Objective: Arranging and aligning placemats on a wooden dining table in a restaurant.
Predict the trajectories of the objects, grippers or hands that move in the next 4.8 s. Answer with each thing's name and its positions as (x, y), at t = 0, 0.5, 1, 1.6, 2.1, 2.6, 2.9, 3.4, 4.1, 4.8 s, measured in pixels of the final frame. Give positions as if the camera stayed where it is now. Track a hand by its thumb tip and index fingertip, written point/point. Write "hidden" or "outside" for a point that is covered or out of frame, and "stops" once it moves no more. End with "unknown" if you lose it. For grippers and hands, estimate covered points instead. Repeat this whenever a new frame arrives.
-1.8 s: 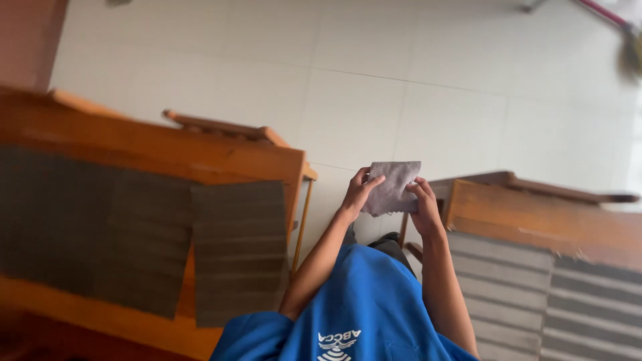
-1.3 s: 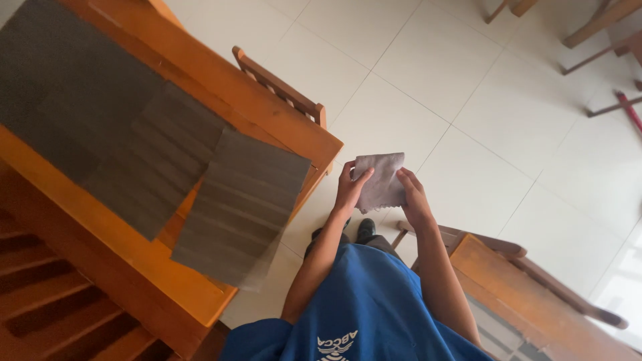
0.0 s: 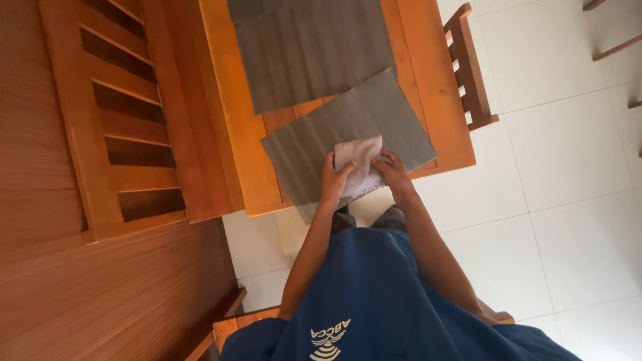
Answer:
light gray cleaning cloth: (359, 165) (414, 148) (485, 152) (506, 178) (548, 190) (628, 225) outside outside outside outside
left hand: (354, 162)/(341, 150) (415, 143)/(400, 130) (492, 146)/(482, 126) (516, 170)/(516, 146) (562, 183)/(565, 159) outside outside outside outside outside
right hand: (374, 161)/(377, 152) (434, 145)/(434, 136) (513, 155)/(511, 148) (532, 188)/(533, 183) (580, 204)/(581, 199) outside outside outside outside outside

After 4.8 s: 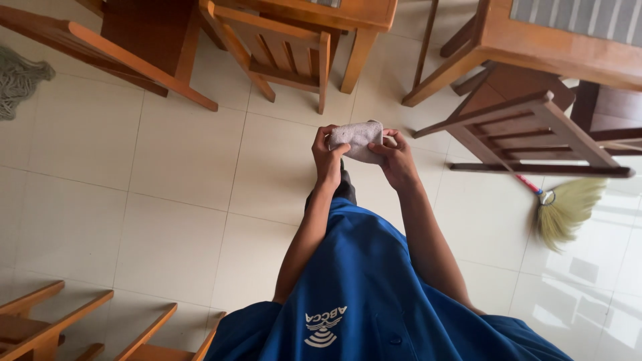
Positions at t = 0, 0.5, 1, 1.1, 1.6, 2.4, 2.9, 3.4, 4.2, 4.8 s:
light gray cleaning cloth: (357, 140) (380, 47) outside outside outside outside outside hidden hidden hidden
left hand: (347, 145)/(339, 130) (375, 34)/(369, 27) outside outside outside (342, 90)/(334, 87) (362, 232)/(352, 234) (387, 315)/(380, 321) outside outside
right hand: (373, 144)/(381, 133) (401, 39)/(401, 23) outside outside outside (346, 61)/(335, 61) (353, 204)/(344, 206) (367, 305)/(361, 310) outside outside

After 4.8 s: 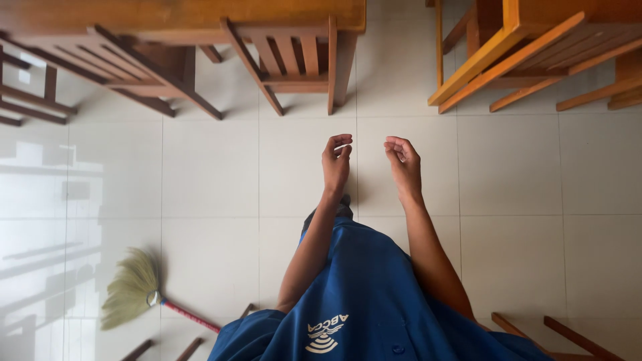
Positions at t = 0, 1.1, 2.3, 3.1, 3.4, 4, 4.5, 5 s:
left hand: (347, 147)/(350, 138) outside outside outside outside outside outside outside
right hand: (387, 147)/(387, 141) outside outside (347, 35)/(361, 32) outside outside outside outside

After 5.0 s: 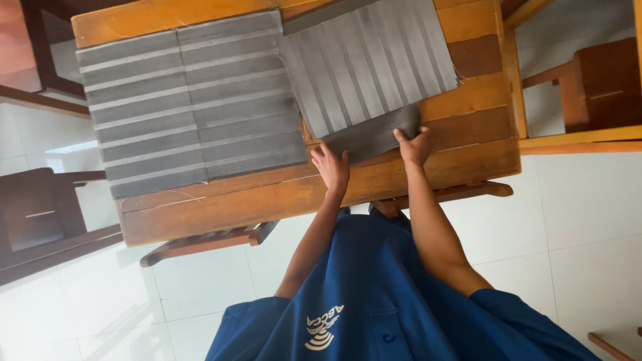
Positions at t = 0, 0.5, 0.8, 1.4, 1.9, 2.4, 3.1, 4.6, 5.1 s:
gray striped placemat: (369, 64) (386, 68) (359, 62) (365, 42) (372, 21) stops
gray striped placemat: (369, 135) (423, 122) (417, 125) (414, 121) (412, 116) (405, 120) (425, 114) stops
gray striped placemat: (242, 93) (242, 93) (242, 93) (242, 93) (242, 93) (242, 93) (264, 106) (274, 148) (293, 126)
left hand: (346, 153)/(327, 142) (381, 151)/(368, 134) (336, 132)/(317, 117) (364, 115)/(350, 97) (373, 144)/(357, 125) (362, 144)/(347, 130) (311, 162)/(295, 149) (312, 188)/(296, 177) (245, 176)/(232, 164)
right hand: (394, 133)/(424, 126) (424, 147)/(440, 137) (457, 147)/(476, 131) (402, 144)/(422, 119) (418, 146)/(423, 117) (410, 136)/(416, 116) (322, 163)/(326, 142) (339, 153)/(330, 141) (308, 139)/(304, 131)

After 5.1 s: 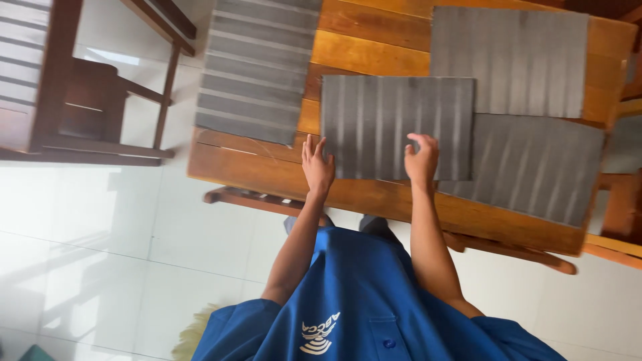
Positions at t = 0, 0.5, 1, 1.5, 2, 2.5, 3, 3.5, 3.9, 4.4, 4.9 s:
gray striped placemat: (397, 127) (394, 128) (394, 128) (394, 128) (394, 128) (394, 128) (394, 128) (391, 134) (320, 149) (278, 128) (277, 122)
gray striped placemat: (257, 65) (257, 65) (255, 64) (258, 62) (254, 64) (277, 47) (295, 27) (304, 24) stops
left hand: (331, 155)/(323, 139) (272, 154)/(255, 134) (245, 142)/(215, 129) (208, 116)/(195, 103) (237, 134)/(236, 124) (230, 120)/(217, 96) (250, 89)/(245, 68) (281, 108)/(275, 88) (280, 145)/(272, 123) (238, 123)/(227, 104) (234, 97)/(218, 76)
right hand: (409, 146)/(409, 136) (319, 154)/(317, 144) (295, 145)/(313, 129) (286, 130)/(296, 131) (260, 138)/(261, 138) (300, 147)/(304, 141) (316, 100)/(327, 84) (349, 141)/(372, 130) (320, 170)/(330, 151) (337, 157)/(363, 144) (338, 130)/(352, 116)

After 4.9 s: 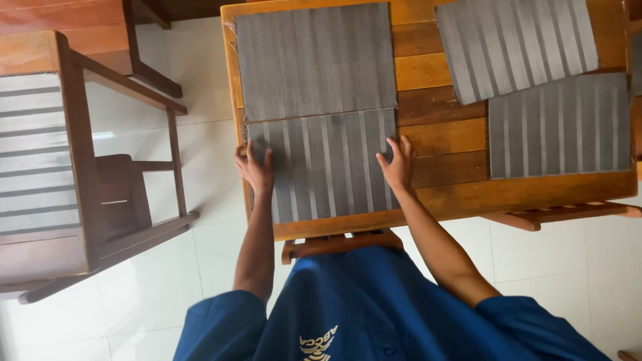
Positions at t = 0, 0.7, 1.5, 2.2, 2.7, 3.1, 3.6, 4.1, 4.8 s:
gray striped placemat: (322, 165) (328, 170) (330, 164) (328, 161) (339, 162) (343, 163) (342, 160) (344, 162) (343, 168)
gray striped placemat: (316, 62) (316, 62) (316, 62) (319, 58) (323, 59) (331, 61) (331, 58) (331, 60) (328, 63)
left hand: (270, 154)/(250, 140) (269, 152)/(251, 140) (263, 132)/(239, 117) (256, 120)/(238, 112) (278, 124)/(262, 112) (281, 121)/(270, 108) (280, 120)/(269, 108) (284, 121)/(269, 110) (288, 201)/(263, 194)
right hand: (380, 154)/(391, 137) (390, 145)/(405, 138) (387, 125)/(406, 113) (390, 108)/(396, 87) (380, 123)/(386, 99) (386, 124)/(392, 101) (386, 121)/(391, 99) (388, 121)/(392, 99) (398, 180)/(417, 168)

